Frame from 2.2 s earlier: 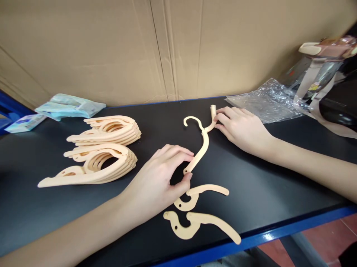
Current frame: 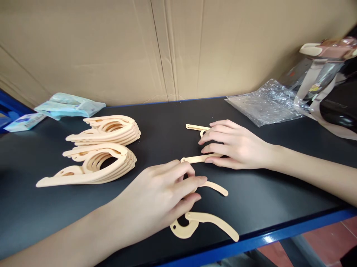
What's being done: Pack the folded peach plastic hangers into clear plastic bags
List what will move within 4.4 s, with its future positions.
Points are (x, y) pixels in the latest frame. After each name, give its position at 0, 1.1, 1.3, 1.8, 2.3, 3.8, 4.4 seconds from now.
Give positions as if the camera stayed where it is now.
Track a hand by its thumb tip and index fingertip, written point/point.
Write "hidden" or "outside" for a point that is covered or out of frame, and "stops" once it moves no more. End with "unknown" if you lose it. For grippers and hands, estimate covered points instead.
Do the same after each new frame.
peach folding hanger body with hook: (215, 148) (223, 138) (223, 138) (214, 147) (216, 147) (220, 135) (221, 136)
peach notched hanger arm piece: (205, 185) (195, 169) (206, 185) (198, 196) (178, 161) (178, 167) (183, 166)
left hand: (197, 192)/(206, 184) (195, 184)/(213, 183) (201, 195)/(209, 187) (205, 199)/(203, 198) (180, 163)/(181, 165) (176, 170)/(173, 179) (176, 174)/(175, 178)
right hand: (206, 161)/(205, 155) (212, 165)/(192, 165) (211, 173)/(202, 185) (209, 150)/(200, 155) (204, 160)/(199, 154) (206, 159)/(205, 158) (205, 158)/(208, 160)

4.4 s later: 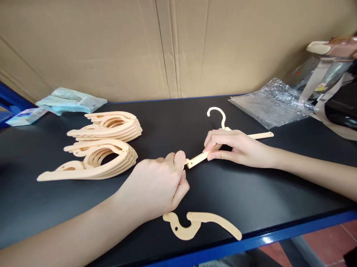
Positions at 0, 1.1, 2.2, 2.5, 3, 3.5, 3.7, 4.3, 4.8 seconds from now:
peach folding hanger body with hook: (224, 133) (222, 135) (214, 131) (208, 132) (206, 133) (204, 132) (202, 133) (203, 135) (203, 144)
peach notched hanger arm piece: (184, 163) hidden (175, 141) (178, 144) (180, 148) (188, 152) (192, 151) (182, 141) (176, 134)
left hand: (177, 171)/(176, 175) (184, 166)/(175, 175) (171, 155)/(184, 157) (182, 155)/(182, 163) (186, 162)/(186, 159) (186, 164)/(194, 160) (183, 164)/(196, 162) (176, 161)/(184, 164) (170, 158)/(182, 151)
right hand: (207, 156)/(209, 158) (207, 159)/(209, 160) (206, 151)/(204, 137) (205, 150)/(204, 137) (206, 148)/(200, 139) (205, 148)/(201, 134) (207, 145)/(199, 135) (207, 144)/(202, 139) (207, 148)/(203, 144)

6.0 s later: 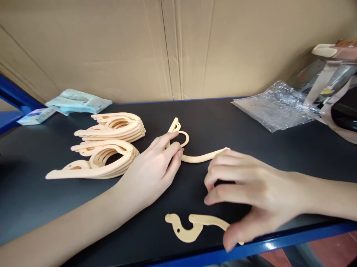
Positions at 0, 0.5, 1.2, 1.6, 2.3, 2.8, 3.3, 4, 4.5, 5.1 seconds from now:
peach folding hanger body with hook: (182, 154) (171, 153) (155, 154) (151, 154) (152, 153) (158, 149) (159, 148) (158, 149) (166, 147) (169, 148)
peach notched hanger arm piece: (175, 128) (171, 131) (169, 132) (170, 133) (170, 131) (168, 125) (172, 124) (172, 126) (175, 125) (175, 125)
peach notched hanger arm piece: (202, 222) (211, 190) (212, 186) (222, 187) (217, 155) (219, 163) (218, 171) (227, 165) (231, 170) (222, 168)
left hand: (181, 152)/(183, 150) (176, 149)/(167, 147) (189, 170)/(201, 163) (187, 168)/(196, 169) (187, 170)/(194, 169) (194, 169)/(196, 172) (195, 170)/(193, 176) (194, 170)/(197, 169) (194, 176)/(202, 177) (193, 184)/(201, 184)
right hand: (218, 243)/(212, 205) (219, 180)/(220, 187) (215, 210)/(206, 187) (217, 195)/(226, 199) (218, 157)/(220, 166) (221, 165)/(223, 173) (222, 171)/(223, 177) (214, 182)/(218, 163) (215, 154)/(222, 147) (216, 171)/(219, 162)

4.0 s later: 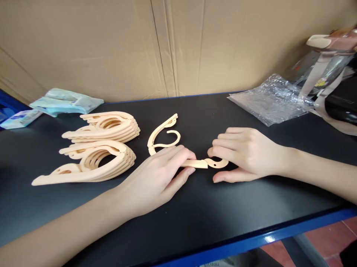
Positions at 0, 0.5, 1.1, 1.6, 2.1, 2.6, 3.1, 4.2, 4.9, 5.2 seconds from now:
peach folding hanger body with hook: (153, 148) (161, 146) (165, 147) (167, 147) (167, 146) (186, 146) (188, 148) (209, 149) (205, 159) (204, 161)
peach notched hanger arm piece: (167, 124) (170, 122) (170, 122) (171, 123) (171, 123) (174, 127) (177, 127) (188, 142) hidden hidden
peach notched hanger arm piece: (225, 161) (229, 166) (220, 165) (200, 164) (193, 172) (210, 134) (202, 132) (190, 157) (190, 165) (190, 170)
left hand: (191, 168)/(194, 167) (191, 174)/(200, 174) (190, 182)/(199, 182) (197, 193)/(202, 194) (202, 198)/(203, 201) (198, 189)/(198, 190) (186, 159)/(180, 139) (189, 183)/(215, 171) (193, 172)/(198, 146) (198, 178)/(199, 145)
right hand: (211, 180)/(215, 159) (212, 150)/(219, 143) (214, 168)/(216, 158) (215, 195)/(193, 165) (213, 195)/(186, 172) (225, 125)/(204, 118) (213, 134)/(205, 128) (210, 172)/(193, 138) (210, 175)/(198, 144) (212, 176)/(200, 149)

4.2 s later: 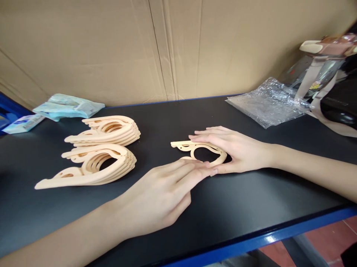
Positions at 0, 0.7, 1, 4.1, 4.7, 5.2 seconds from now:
peach folding hanger body with hook: (208, 152) (204, 161) (203, 164) hidden hidden (90, 159)
peach notched hanger arm piece: (190, 159) (189, 168) (189, 173) hidden hidden (60, 170)
left hand: (188, 185)/(214, 173) (193, 174)/(197, 149) (197, 180)/(198, 148) unknown
right hand: (209, 174)/(192, 141) (209, 177)/(197, 146) (211, 178)/(199, 152) (208, 148)/(204, 147) (208, 150)/(204, 148) (206, 152)/(203, 148)

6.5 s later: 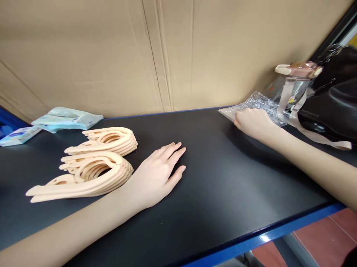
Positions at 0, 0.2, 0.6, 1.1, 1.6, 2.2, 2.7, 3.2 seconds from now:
clear plastic bag: (251, 114) (251, 113) (220, 120) (205, 134) (197, 148) (205, 160) (200, 166) (196, 174)
left hand: (183, 166)/(184, 150) (183, 166)/(184, 150) (187, 166)/(187, 135) (193, 171)/(192, 145) (197, 178)/(186, 145) (190, 198)/(194, 162) (193, 214)/(200, 161) (180, 171)/(177, 137)

